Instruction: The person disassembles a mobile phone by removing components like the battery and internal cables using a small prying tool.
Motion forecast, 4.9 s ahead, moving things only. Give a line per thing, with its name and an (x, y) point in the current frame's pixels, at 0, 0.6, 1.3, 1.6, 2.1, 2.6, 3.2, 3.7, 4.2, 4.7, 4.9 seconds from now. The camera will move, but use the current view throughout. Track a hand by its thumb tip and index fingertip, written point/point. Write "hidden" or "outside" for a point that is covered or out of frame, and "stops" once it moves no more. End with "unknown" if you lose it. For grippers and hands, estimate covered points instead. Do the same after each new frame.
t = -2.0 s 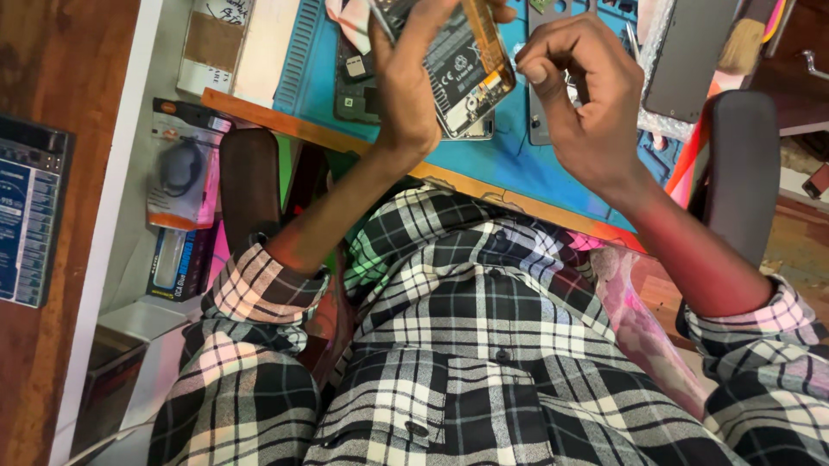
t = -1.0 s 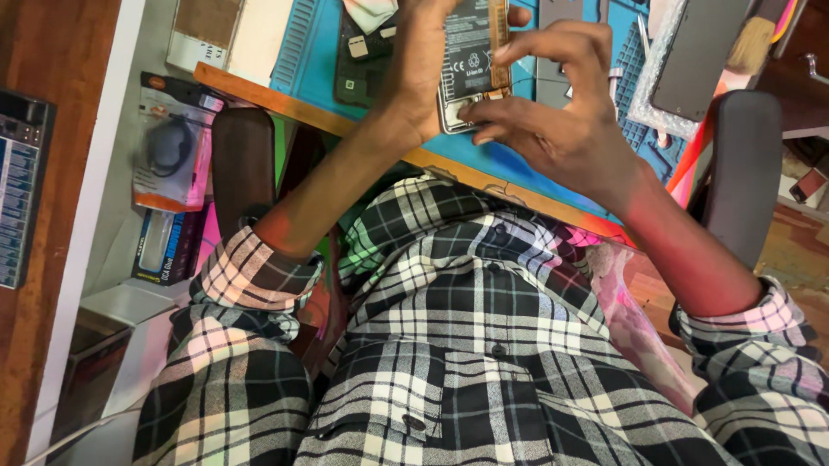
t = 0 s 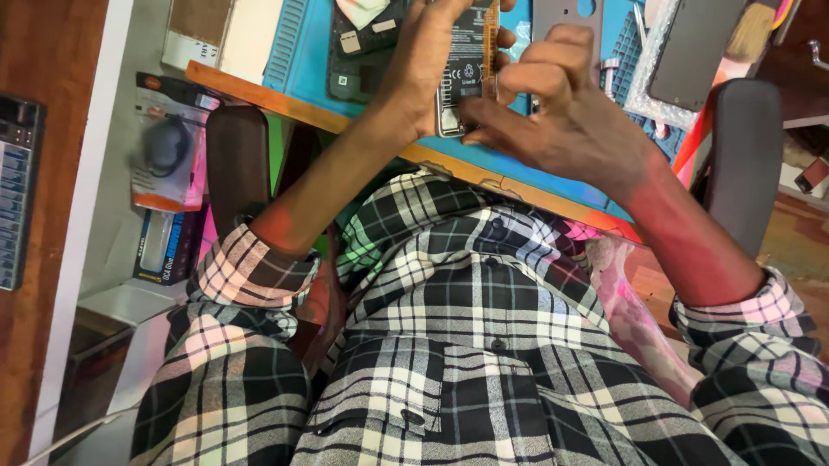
opened phone with battery: (468, 48) (457, 30) (503, 12) (493, 14) (519, 35) (568, 24) (568, 7) (554, 7) (551, 5) stops
small black circuit board: hidden (483, 87) (549, 26) (529, 28) (519, 111) (544, 64) (531, 42) (514, 49) hidden hidden hidden
left hand: outside/(498, 5) outside (525, 29)/outside (499, 7)/outside (533, 85)/(540, 13) unknown
right hand: (471, 142)/(467, 110) (524, 71)/outside (574, 47)/(564, 4) (577, 62)/(549, 21) outside outside/(631, 1) outside outside outside outside outside

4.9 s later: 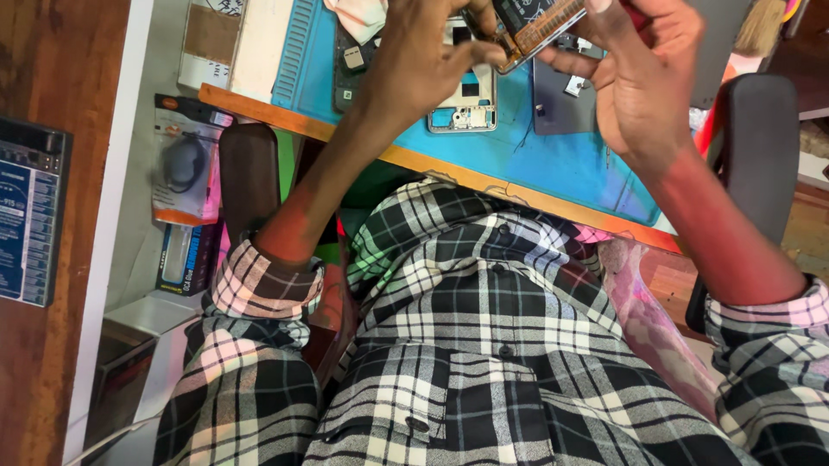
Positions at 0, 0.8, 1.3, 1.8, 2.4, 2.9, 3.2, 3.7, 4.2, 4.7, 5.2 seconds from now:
small black circuit board: hidden (495, 48) (510, 34) (510, 20) (508, 28) (496, 32) hidden hidden hidden hidden (488, 52)
left hand: (503, 48)/(484, 22) (511, 66)/(488, 20) (511, 61)/outside (509, 52)/(501, 41) (495, 38)/outside (505, 46)/(495, 18) (507, 49)/(498, 7) (505, 52)/(492, 21) (495, 47)/(485, 13) (484, 58)/(477, 40) (493, 65)/(484, 23)
right hand: (606, 2)/outside (595, 1)/outside outside outside outside (609, 1)/outside (607, 1)/outside (599, 9)/outside (585, 6)/outside (579, 9)/(562, 2) (592, 7)/outside

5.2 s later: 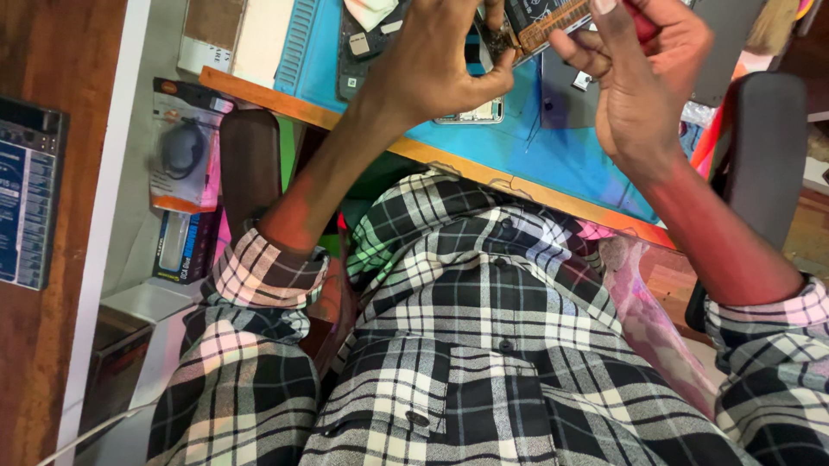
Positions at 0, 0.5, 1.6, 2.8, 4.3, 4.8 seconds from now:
opened phone with battery: (536, 12) (543, 10) (544, 13) (548, 15) (474, 30) (449, 25)
small black circuit board: (497, 45) hidden (511, 25) (516, 31) (472, 107) (462, 81)
left hand: (502, 58)/(495, 15) (513, 55)/(500, 15) (506, 59)/outside (529, 59)/outside outside outside
right hand: (607, 0)/outside outside (630, 2)/outside (627, 1)/outside (738, 14)/(758, 3) (619, 31)/(634, 9)

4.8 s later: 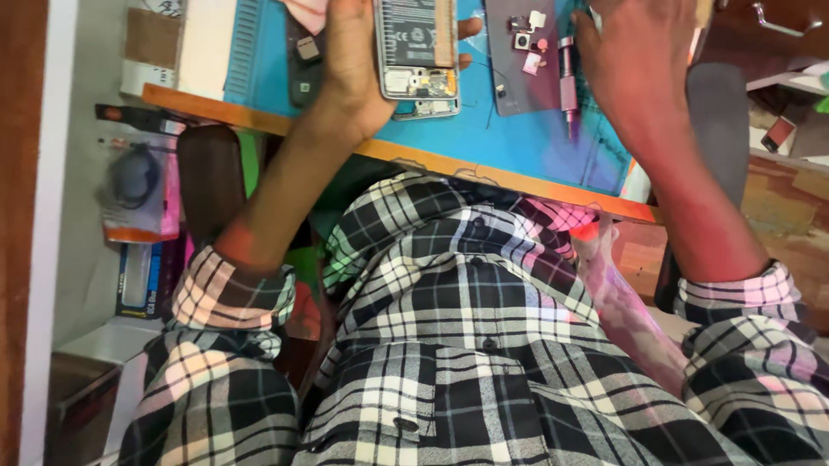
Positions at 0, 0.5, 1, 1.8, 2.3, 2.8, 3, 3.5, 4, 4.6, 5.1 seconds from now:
opened phone with battery: (417, 28) (415, 24) (431, 32) (458, 64) (473, 108) (477, 130) (479, 133) (505, 142) (496, 160) (471, 177) (463, 81)
metal tweezers: hidden hidden (595, 79) (517, 98) (525, 124) (529, 136) (530, 137) (526, 155) (548, 132) (542, 118) (558, 118)
small black circuit board: (434, 83) (438, 80) (454, 80) (474, 117) (462, 158) (463, 173) (464, 179) (466, 196) (468, 208) (452, 209) (457, 138)
left hand: outside outside outside (423, 36)/(466, 42) (473, 55)/(507, 69) (490, 75)/(531, 45) (501, 69)/(544, 59) (517, 91)/(519, 162) (523, 110)/(532, 170) (513, 135)/(525, 173) (408, 41)/(474, 69)
right hand: (581, 27)/(594, 6) (589, 27)/(591, 18) (570, 38)/(582, 14) (505, 105)/(492, 105) (492, 149)/(486, 158) (496, 158)/(495, 173) (501, 166)/(490, 180) (507, 172)/(499, 190) (585, 185)/(605, 143) (498, 210)/(472, 208) (543, 127)/(545, 112)

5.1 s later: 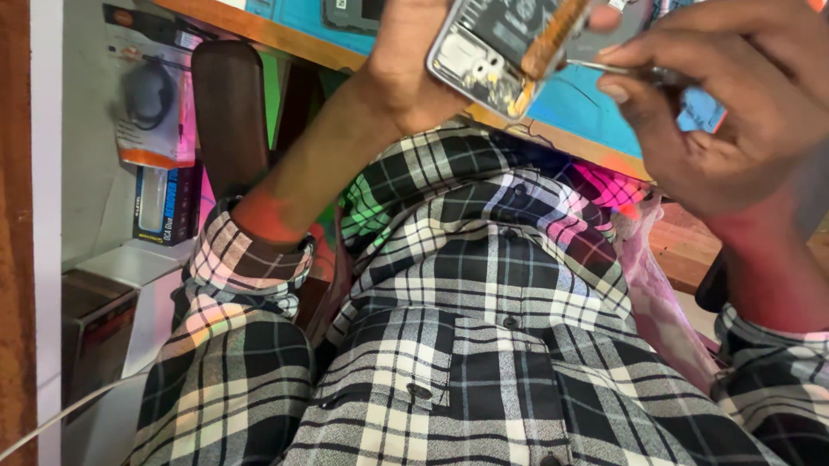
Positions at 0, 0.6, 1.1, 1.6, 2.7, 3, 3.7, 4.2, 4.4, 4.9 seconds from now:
opened phone with battery: (518, 19) (499, 18) (501, 22) (503, 24) (514, 20) (505, 18) outside outside outside outside
metal tweezers: (635, 73) (582, 108) (577, 112) (587, 107) (599, 102) (601, 99) (591, 25) (533, 98) (541, 94) (611, 37)
small black circuit board: (500, 91) (498, 80) (499, 82) (501, 79) (522, 86) (516, 70) (515, 99) (503, 93) (503, 93) (574, 36)
left hand: outside/(533, 5) (442, 2)/outside (475, 1)/(520, 5) outside/(517, 6) outside (435, 12)/outside outside outside outside outside
right hand: (613, 83)/(620, 64) (562, 98)/(570, 73) (561, 100)/(565, 74) (571, 98)/(576, 70) (581, 88)/(586, 63) (585, 82)/(593, 58) (582, 45)/(597, 25) (512, 109)/(510, 81) (520, 106)/(519, 79) (587, 45)/(599, 6)

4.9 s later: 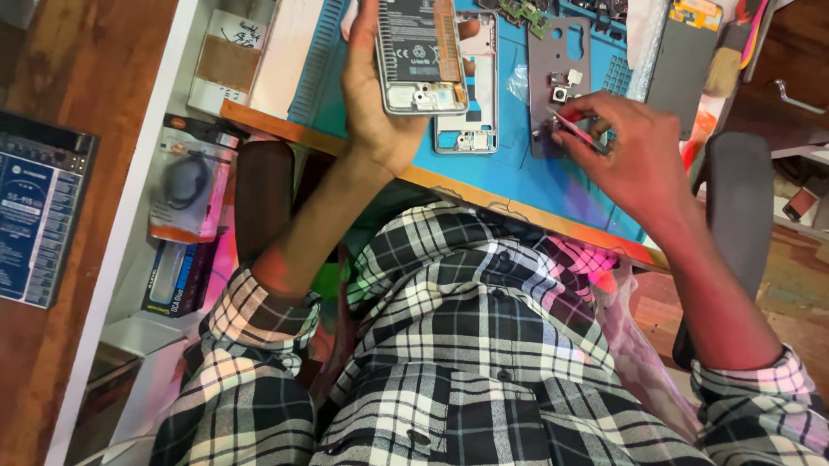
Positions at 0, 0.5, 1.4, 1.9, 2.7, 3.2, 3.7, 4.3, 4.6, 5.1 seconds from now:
opened phone with battery: (420, 36) (475, 70) (477, 99) (521, 130) (521, 137) stops
metal tweezers: (578, 132) (572, 91) (563, 137) (614, 119) (585, 119) (575, 120) (582, 136) (578, 134) (576, 138) (565, 133)
left hand: (364, 7)/(435, 2) (423, 23)/(503, 5) (424, 44)/(524, 35) (497, 90)/(529, 42) (509, 107)/(538, 50) (507, 115)/(540, 56) (504, 108)/(539, 54) (504, 119)/(533, 56) (509, 120)/(539, 49) (509, 110)/(537, 53)
right hand: (560, 137)/(566, 111) (573, 108)/(580, 86) (515, 172)/(528, 135) (573, 94)/(597, 62) (545, 120)/(566, 105) (543, 122)/(559, 103) (549, 125)/(557, 111) (550, 128)/(555, 119) (556, 130)/(553, 113) (548, 127)/(556, 120)

